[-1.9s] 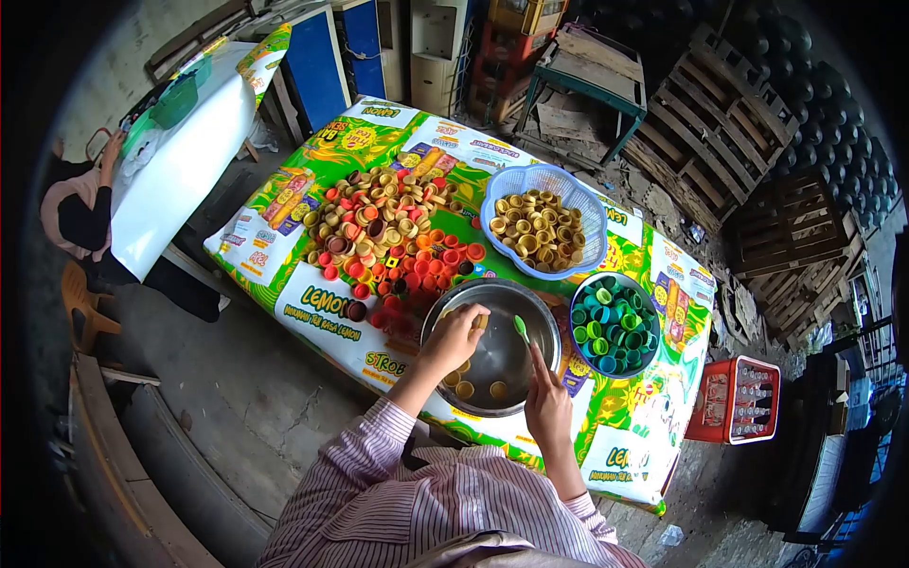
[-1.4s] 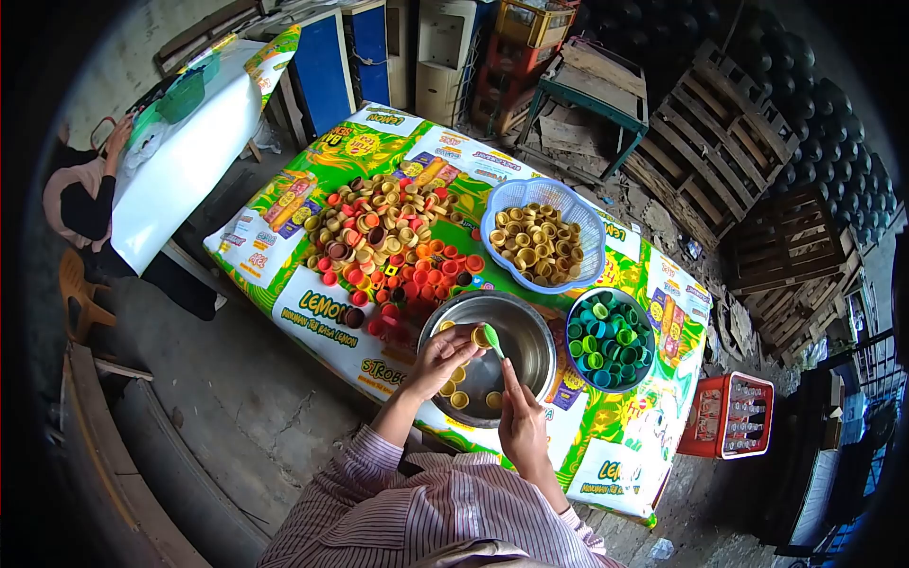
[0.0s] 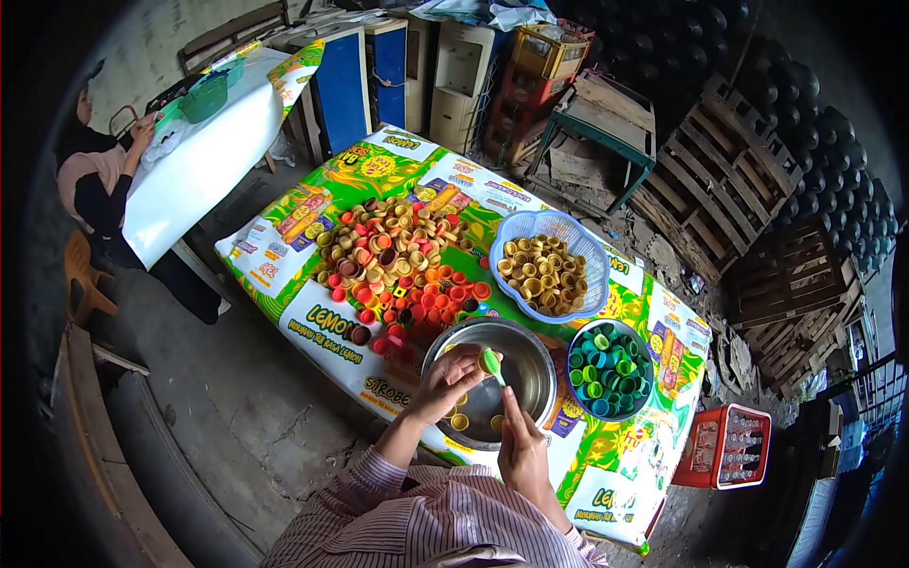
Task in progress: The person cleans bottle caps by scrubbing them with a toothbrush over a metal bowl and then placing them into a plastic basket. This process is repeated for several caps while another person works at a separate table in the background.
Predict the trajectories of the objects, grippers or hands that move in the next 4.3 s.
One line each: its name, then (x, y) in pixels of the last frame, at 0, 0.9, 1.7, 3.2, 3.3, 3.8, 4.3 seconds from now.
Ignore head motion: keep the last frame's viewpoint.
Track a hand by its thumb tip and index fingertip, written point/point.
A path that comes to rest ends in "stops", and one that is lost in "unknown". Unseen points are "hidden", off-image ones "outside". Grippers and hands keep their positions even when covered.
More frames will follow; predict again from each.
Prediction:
green and white toothbrush: (503, 385) (500, 370) (540, 391) (588, 313) (588, 327) (573, 391) (574, 402)
gold bottle cap: hidden hidden hidden (458, 414) (458, 414) (486, 405) (510, 395)
left hand: (479, 375)/(485, 349) (471, 347)/(483, 329) (490, 352)/(499, 357) (451, 402)/(457, 380) (452, 401)/(458, 378) (504, 421)/(519, 404) (506, 404)/(513, 390)
right hand: (507, 427)/(509, 390) (496, 414)/(503, 373) (538, 430)/(543, 394) (569, 330)/(599, 323) (570, 346)/(590, 341) (553, 414)/(563, 411) (552, 425)/(558, 424)

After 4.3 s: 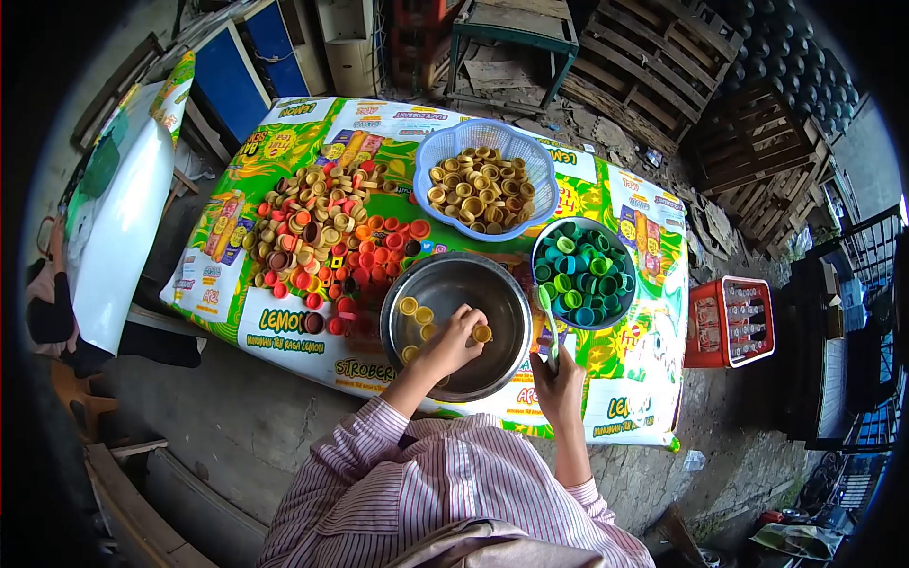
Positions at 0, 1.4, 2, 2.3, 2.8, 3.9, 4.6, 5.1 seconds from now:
green and white toothbrush: (551, 324) (469, 330) (480, 327) (481, 332) (478, 337) (464, 339) (450, 344) (445, 346)
gold bottle cap: (481, 334) (444, 321) (447, 322) (444, 322) (442, 328) (440, 321) (431, 318) (432, 321)
left hand: (480, 344)/(483, 327) (433, 328)/(445, 309) (443, 332)/(451, 313) (439, 333)/(442, 302) (450, 344)/(415, 288) (440, 335)/(424, 290) (430, 334)/(420, 288) (420, 313)/(435, 322)
right hand: (534, 356)/(541, 353) (485, 365)/(477, 329) (494, 360)/(487, 324) (495, 363)/(488, 328) (494, 370)/(486, 336) (471, 376)/(471, 336) (459, 381)/(457, 341) (452, 383)/(452, 342)

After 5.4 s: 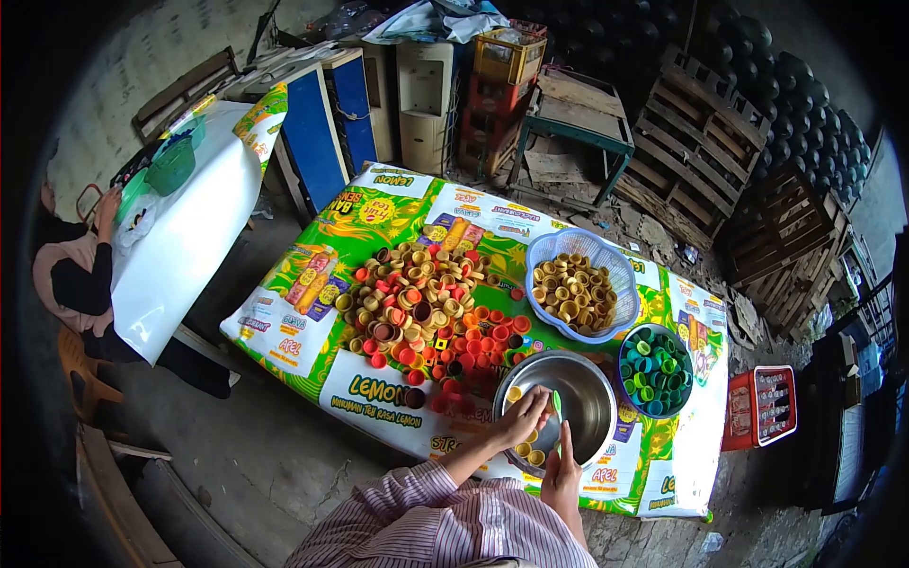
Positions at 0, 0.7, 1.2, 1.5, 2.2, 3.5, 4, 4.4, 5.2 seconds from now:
green and white toothbrush: (561, 425) (568, 427) (588, 444) (590, 445) (622, 335) (630, 422) (612, 416) (590, 416) (596, 417)
gold bottle cap: (548, 403) (555, 409) (548, 419) (551, 427) hidden hidden hidden hidden hidden
gold bottle cap: hidden hidden hidden hidden hidden (543, 396) (569, 398) (564, 412) (556, 408)
left hand: (543, 394)/(552, 403) (555, 417)/(552, 403) (545, 430)/(551, 417) (547, 434)/(549, 424) (543, 433)/(544, 409) (541, 409)/(549, 395) (572, 409)/(558, 358) (567, 420)/(528, 370) (562, 414)/(545, 387)
right hand: (556, 457)/(567, 423) (561, 457)/(576, 426) (582, 474)/(598, 446) (581, 464)/(600, 442) (606, 353)/(609, 361) (619, 443)/(627, 422) (610, 441)/(620, 413) (600, 440)/(599, 412) (607, 440)/(606, 413)

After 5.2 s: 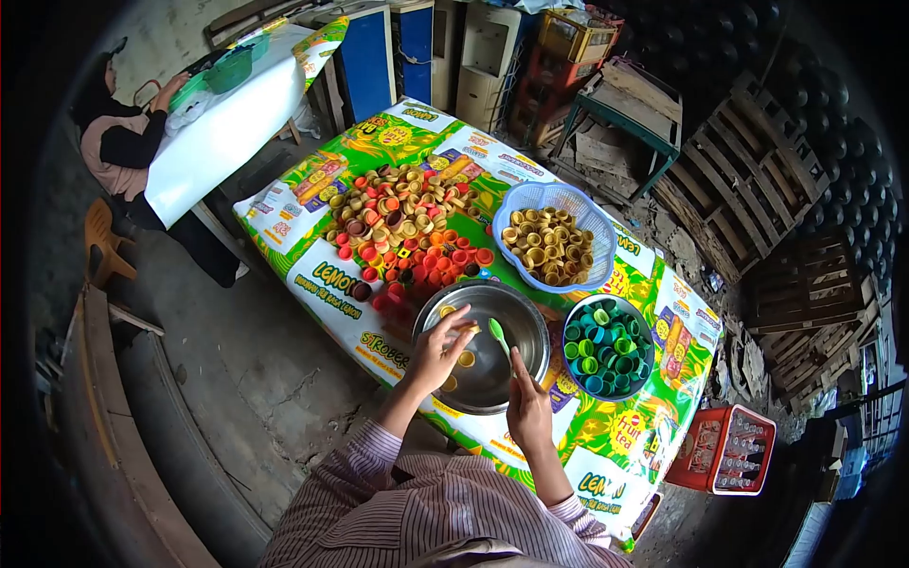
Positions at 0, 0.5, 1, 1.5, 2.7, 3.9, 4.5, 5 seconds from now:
green and white toothbrush: (507, 351) (488, 350) (491, 352) (494, 356) (497, 344) (482, 363) (512, 338) (495, 336)
left hand: (473, 335)/(467, 303) (459, 327)/(467, 319) (463, 330)/(474, 326) (467, 338)/(476, 330) (467, 325)/(475, 320) (483, 334)/(468, 359) (489, 301)/(479, 329) (472, 316)/(481, 308)
right hand: (514, 383)/(517, 349) (491, 383)/(495, 349) (492, 385)/(499, 351) (495, 388)/(503, 353) (501, 381)/(505, 345) (504, 397)/(485, 360) (541, 376)/(516, 336) (498, 376)/(502, 339)

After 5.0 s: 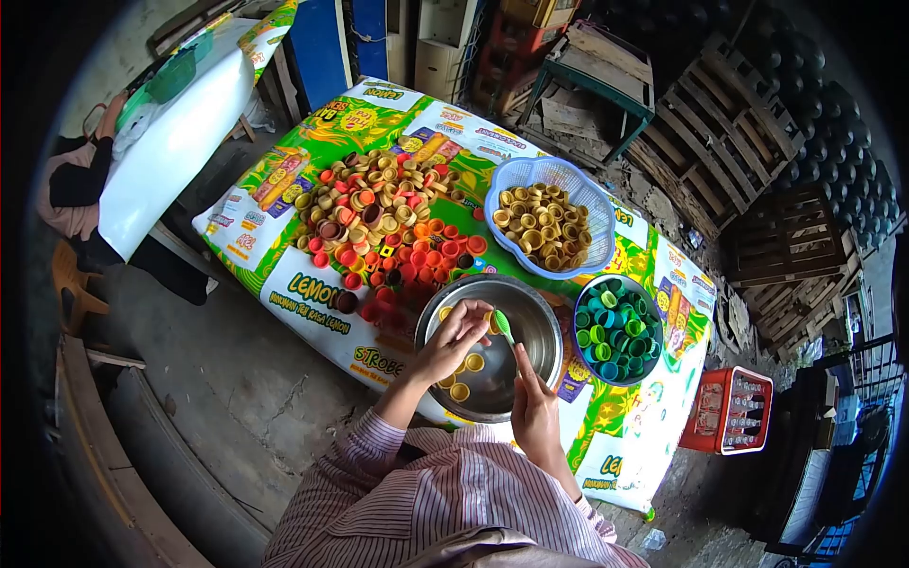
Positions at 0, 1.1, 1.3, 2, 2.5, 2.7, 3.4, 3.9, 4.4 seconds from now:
green and white toothbrush: (511, 342) (530, 364) (546, 349) (516, 324) (539, 237) (526, 324) (553, 358) (529, 346) (517, 359)
gold bottle cap: (494, 322) (482, 342) (485, 345) (496, 357) hidden hidden hidden hidden hidden
gold bottle cap: hidden hidden hidden hidden (475, 357) (475, 357) (486, 344) (493, 330) (487, 340)
left hand: (483, 323)/(491, 312) (484, 350)/(488, 332) (487, 347)/(491, 331) (488, 379)/(483, 335) (471, 371)/(473, 346) (459, 363)/(460, 336) (484, 356)/(491, 336) (490, 343)/(483, 298) (480, 347)/(485, 330)
right hand: (520, 384)/(521, 346) (539, 397)/(537, 361) (546, 387)/(550, 350) (503, 356)/(511, 358) (526, 268)/(538, 259) (516, 352)/(522, 355) (537, 390)/(545, 383) (530, 383)/(540, 343) (518, 395)/(526, 360)

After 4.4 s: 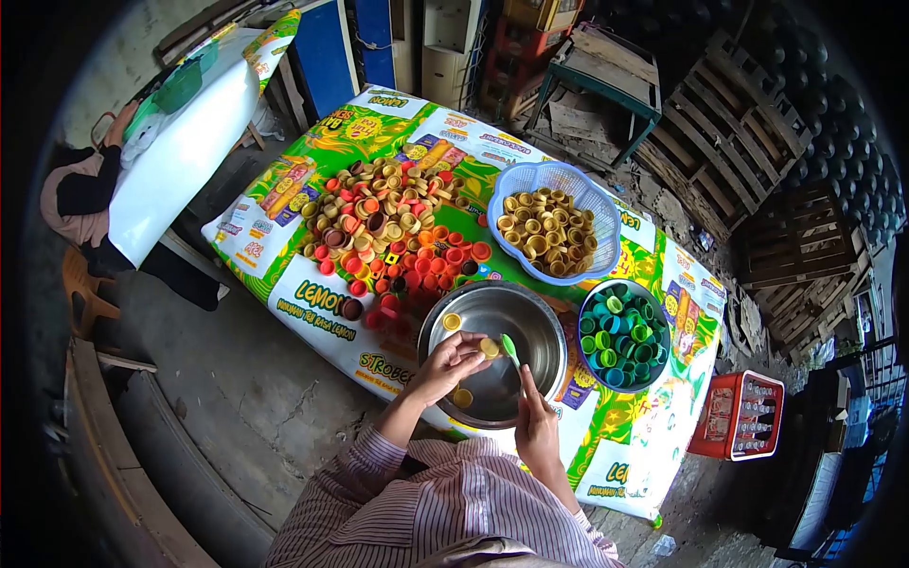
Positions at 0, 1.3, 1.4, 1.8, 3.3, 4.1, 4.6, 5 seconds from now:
left hand: (482, 354)/(487, 337) (484, 352)/(501, 344) (492, 361)/(492, 330) (493, 372)/(469, 306) (489, 353)/(493, 341) (480, 342)/(496, 346) (486, 349)/(499, 333) (488, 347)/(496, 325)

